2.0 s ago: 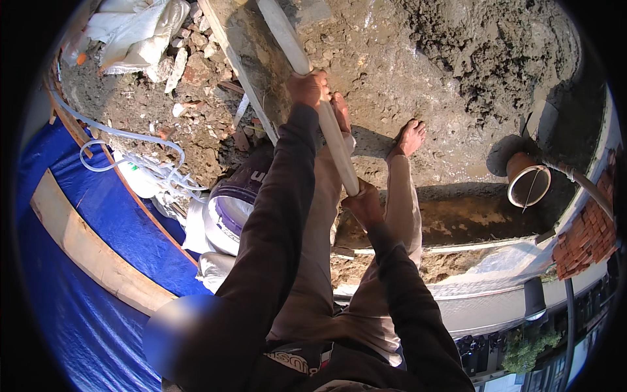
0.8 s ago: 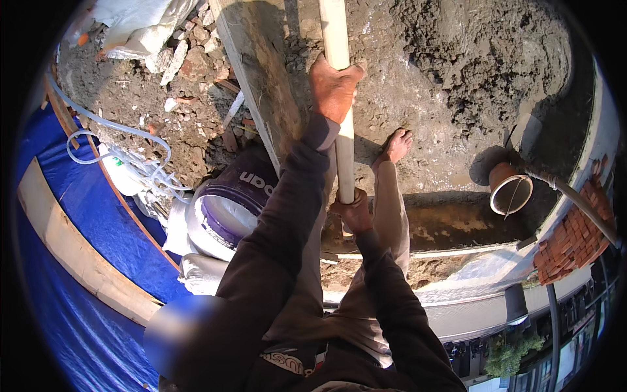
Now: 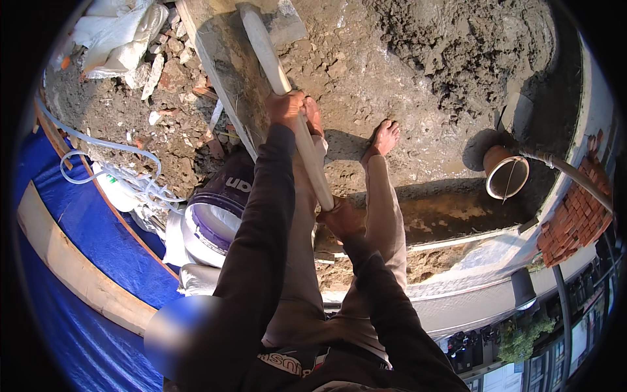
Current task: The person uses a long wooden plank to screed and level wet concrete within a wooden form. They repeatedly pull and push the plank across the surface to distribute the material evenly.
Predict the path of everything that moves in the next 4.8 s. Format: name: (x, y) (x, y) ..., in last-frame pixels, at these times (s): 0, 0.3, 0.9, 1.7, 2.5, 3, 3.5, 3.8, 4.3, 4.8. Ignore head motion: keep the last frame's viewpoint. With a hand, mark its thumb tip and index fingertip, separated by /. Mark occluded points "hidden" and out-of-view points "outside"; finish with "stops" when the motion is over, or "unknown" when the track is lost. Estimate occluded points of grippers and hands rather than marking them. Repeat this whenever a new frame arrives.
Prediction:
hoe with long wooden handle: (280, 85) (291, 113) (302, 110) (295, 36) (316, 34) (293, 60) (341, 33) (325, 37) (308, 71) (300, 87)
left hand: (307, 88)/(303, 90) (316, 126)/(309, 128) (327, 123)/(321, 120) (319, 45)/(315, 49) (333, 41)/(324, 40) (331, 60)/(318, 57) (361, 40)/(354, 41) (351, 48)/(346, 50) (329, 84)/(323, 86) (323, 97)/(320, 100)
right hand: (319, 214)/(323, 205) (324, 246)/(326, 230) (326, 237)/(330, 222) (326, 170)/(330, 157) (342, 153)/(343, 141) (350, 171)/(354, 161) (343, 163)/(346, 151) (337, 175)/(341, 161) (318, 223)/(325, 207) (322, 230)/(329, 218)

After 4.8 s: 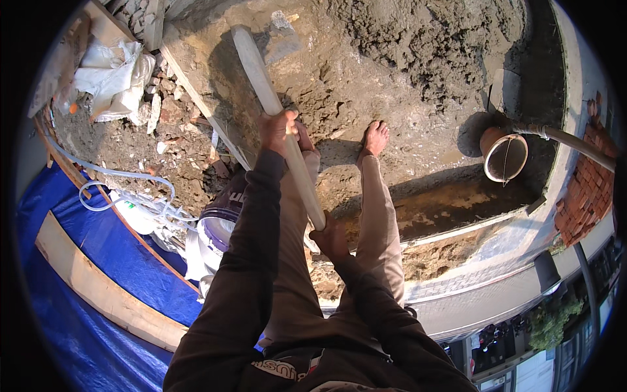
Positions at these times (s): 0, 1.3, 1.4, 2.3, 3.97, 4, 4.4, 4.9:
hoe with long wooden handle: (273, 106) (247, 59) (265, 77) (252, 72) (277, 74) (274, 76) (253, 102) (241, 68)
left hand: (294, 111)/(293, 115) (274, 64)/(265, 64) (285, 78)/(276, 78) (272, 76)/(267, 79) (295, 83)/(291, 85) (294, 86)/(289, 87) (278, 99)/(269, 100) (262, 65)/(256, 66)
right hand: (315, 232)/(320, 220) (312, 163)/(312, 151) (315, 176)/(318, 166) (302, 187)/(303, 176) (310, 194)/(311, 182) (312, 196)/(312, 185) (315, 192)/(317, 184) (310, 157)/(307, 143)

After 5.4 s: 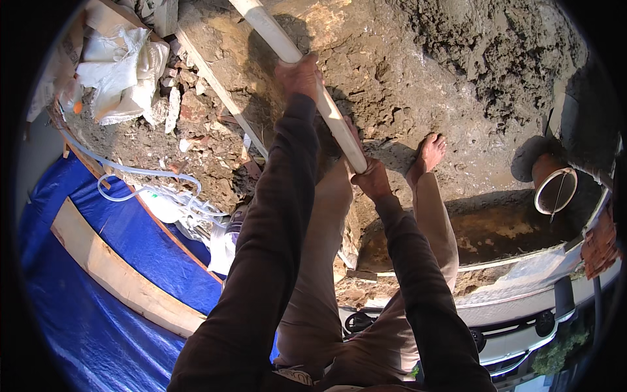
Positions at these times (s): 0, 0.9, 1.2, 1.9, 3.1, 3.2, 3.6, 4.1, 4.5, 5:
hoe with long wooden handle: (290, 54) (284, 69) (310, 68) (316, 82) (297, 83) (306, 68) (320, 74) (333, 33) (316, 68) (313, 40)
left hand: (312, 55)/(300, 57) (313, 73)/(305, 74) (332, 77)/(316, 69) (342, 92)/(329, 88) (328, 80)/(314, 79) (336, 60)/(322, 60) (350, 76)/(338, 75) (353, 37)/(342, 36) (349, 69)/(336, 66) (340, 44)/(331, 44)
right hand: (353, 179)/(351, 167) (345, 204)/(349, 199) (352, 212)/(356, 208) (363, 228)/(365, 217) (376, 195)/(379, 182) (384, 173)/(386, 159) (375, 195)/(382, 180) (376, 151)/(378, 142) (371, 182)/(375, 172) (361, 165)/(364, 151)

